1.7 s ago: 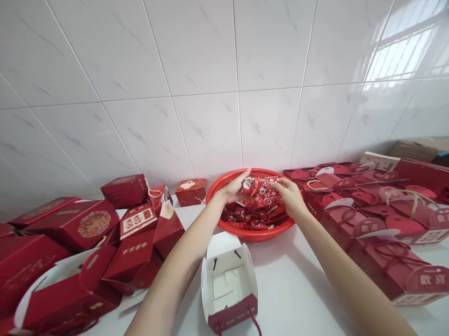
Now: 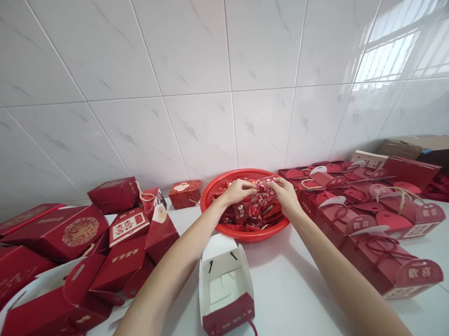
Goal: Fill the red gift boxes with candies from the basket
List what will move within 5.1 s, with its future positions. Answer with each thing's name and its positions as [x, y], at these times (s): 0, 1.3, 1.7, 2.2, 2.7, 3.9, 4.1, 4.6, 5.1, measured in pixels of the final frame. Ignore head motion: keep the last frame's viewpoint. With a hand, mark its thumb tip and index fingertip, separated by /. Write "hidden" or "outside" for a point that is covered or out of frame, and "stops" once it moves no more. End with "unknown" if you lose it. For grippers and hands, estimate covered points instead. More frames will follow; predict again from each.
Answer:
red gift box with red cord handles: [226, 287] [226, 287] [226, 287] [226, 287] [226, 287] [226, 287] [226, 287] [226, 287] [226, 300]
bunch of red candy packets: [264, 191] [269, 188] [271, 186] [262, 186] [257, 189] [271, 188] [270, 186] [267, 188] [212, 240]
red and white wrapped candy: hidden hidden hidden hidden hidden [247, 199] [246, 189] [233, 229] [224, 298]
left hand: [256, 191]/[255, 195] [257, 208]/[263, 206] [266, 214]/[268, 210] [253, 177]/[252, 178] [249, 182]/[245, 182] [250, 188]/[252, 188] [248, 183]/[248, 184] [234, 215]/[236, 216] [204, 276]/[215, 254]
right hand: [266, 181]/[268, 182] [269, 179]/[272, 180] [272, 178]/[275, 179] [268, 176]/[270, 179] [265, 176]/[265, 180] [278, 170]/[282, 180] [277, 171]/[280, 180] [270, 173]/[275, 180] [216, 232]/[231, 241]

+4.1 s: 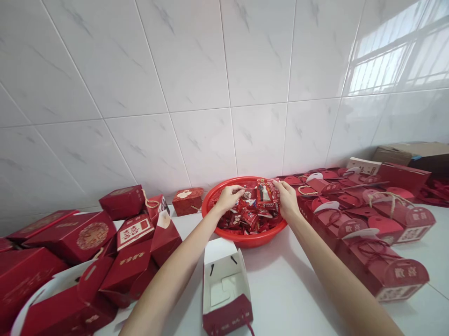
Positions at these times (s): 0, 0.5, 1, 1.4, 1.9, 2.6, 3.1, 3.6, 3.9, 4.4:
red gift box with red cord handles: [226, 288] [226, 288] [226, 301] [223, 302] [224, 301] [235, 312] [234, 315] [229, 304] [228, 304] [224, 309]
bunch of red candy packets: [267, 194] [263, 196] [213, 242] [214, 249] [220, 303] hidden hidden hidden hidden hidden
red and white wrapped candy: [246, 197] [232, 233] [224, 299] hidden hidden hidden hidden hidden hidden hidden
left hand: [247, 191]/[247, 193] [232, 220]/[234, 221] [206, 277]/[216, 258] [192, 297]/[218, 262] [193, 300]/[216, 262] outside/[221, 333] [227, 310]/[228, 276] [228, 310]/[219, 287] [227, 309]/[218, 284] [224, 261]/[228, 238]
right hand: [272, 180]/[277, 188] [265, 181]/[271, 188] [216, 233]/[229, 241] [206, 255]/[214, 266] [229, 267]/[240, 268] [255, 281]/[251, 280] [253, 316]/[252, 310] [260, 289]/[273, 300] [248, 302]/[261, 305] [234, 259]/[228, 245]

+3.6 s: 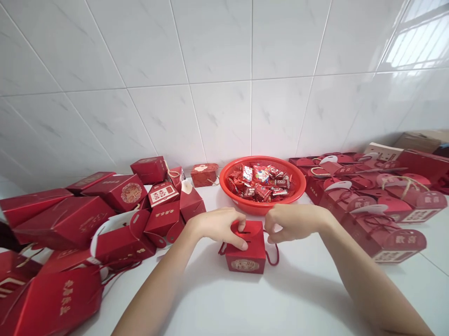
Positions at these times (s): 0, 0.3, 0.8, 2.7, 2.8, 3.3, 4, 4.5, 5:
red gift box with gold lettering and white interior: [164, 224] [164, 224] [164, 224] [164, 224] [164, 224] [164, 224] [164, 224] [164, 224] [181, 235]
left hand: [247, 250]/[238, 236] [247, 249]/[238, 234] [248, 214]/[248, 199] [238, 194]/[237, 190] [237, 194]/[237, 190] [251, 221]/[256, 208] [199, 193]/[195, 195] [193, 192]/[192, 194] unknown
right hand: [273, 239]/[285, 245] [263, 246]/[273, 250] [258, 211]/[250, 203] unknown

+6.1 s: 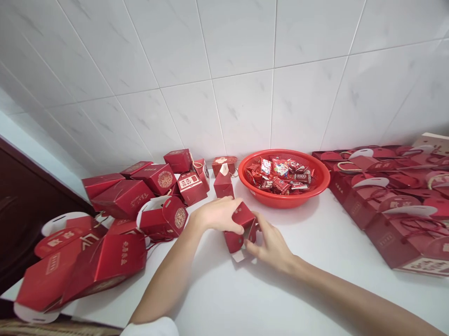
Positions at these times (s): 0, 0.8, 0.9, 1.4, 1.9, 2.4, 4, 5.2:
red gift box with gold lettering and white interior: [241, 230] [257, 225] [254, 225] [254, 228] [248, 230] [242, 233] [250, 240] [259, 227]
left hand: [241, 233]/[239, 214] [244, 217]/[253, 223] [236, 217]/[249, 221] [242, 226]/[244, 215] [239, 222]/[240, 215] [236, 221]/[237, 218] unknown
right hand: [248, 241]/[245, 219] [272, 203]/[275, 209] [274, 204]/[272, 203] [261, 215]/[274, 222] [263, 231]/[258, 233] [257, 219]/[267, 233] [261, 259]/[257, 215] [267, 242]/[263, 206]

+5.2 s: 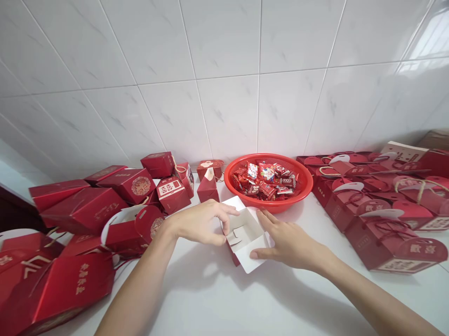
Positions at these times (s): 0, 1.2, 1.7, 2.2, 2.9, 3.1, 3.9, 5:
red gift box with gold lettering and white interior: [244, 235] [243, 233] [253, 233] stops
pink-red candy packets with round label: hidden hidden hidden hidden [278, 178] [279, 171] [284, 168] [289, 168]
left hand: [224, 235]/[229, 240] [225, 244]/[238, 204] [232, 239]/[242, 202] [261, 200]/[262, 199] [260, 199]/[259, 198] [265, 182]/[264, 185] [267, 169]/[253, 174] [259, 159]/[261, 164]
right hand: [253, 252]/[249, 212] [254, 247]/[257, 210] [269, 240]/[271, 228] [274, 198]/[271, 187] [273, 189]/[271, 180] [271, 174]/[275, 171] [280, 158]/[280, 162] [284, 160]/[283, 159]

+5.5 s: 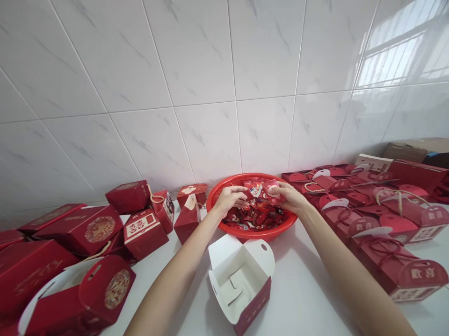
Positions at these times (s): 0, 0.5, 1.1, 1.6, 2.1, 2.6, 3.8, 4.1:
pink-red candy packets with round label: [272, 189] [273, 187] [273, 188] [268, 197] [268, 202] [267, 203] [272, 189] [271, 190]
red candy packet with white round label: hidden [238, 192] [243, 196] [247, 197] [246, 197] [247, 198] [227, 193] [227, 193]
left hand: [249, 195]/[247, 188] [242, 185]/[240, 184] [250, 197]/[251, 193] [251, 196]/[253, 191] [250, 195]/[248, 196] [250, 196]/[248, 194] [240, 217]/[249, 208] [248, 207]/[252, 208]
right hand: [267, 190]/[273, 189] [268, 187]/[274, 186] [268, 189]/[272, 187] [268, 205]/[258, 189] [269, 210]/[259, 196] [268, 210]/[263, 202] [265, 190]/[267, 187] [265, 189]/[267, 188]

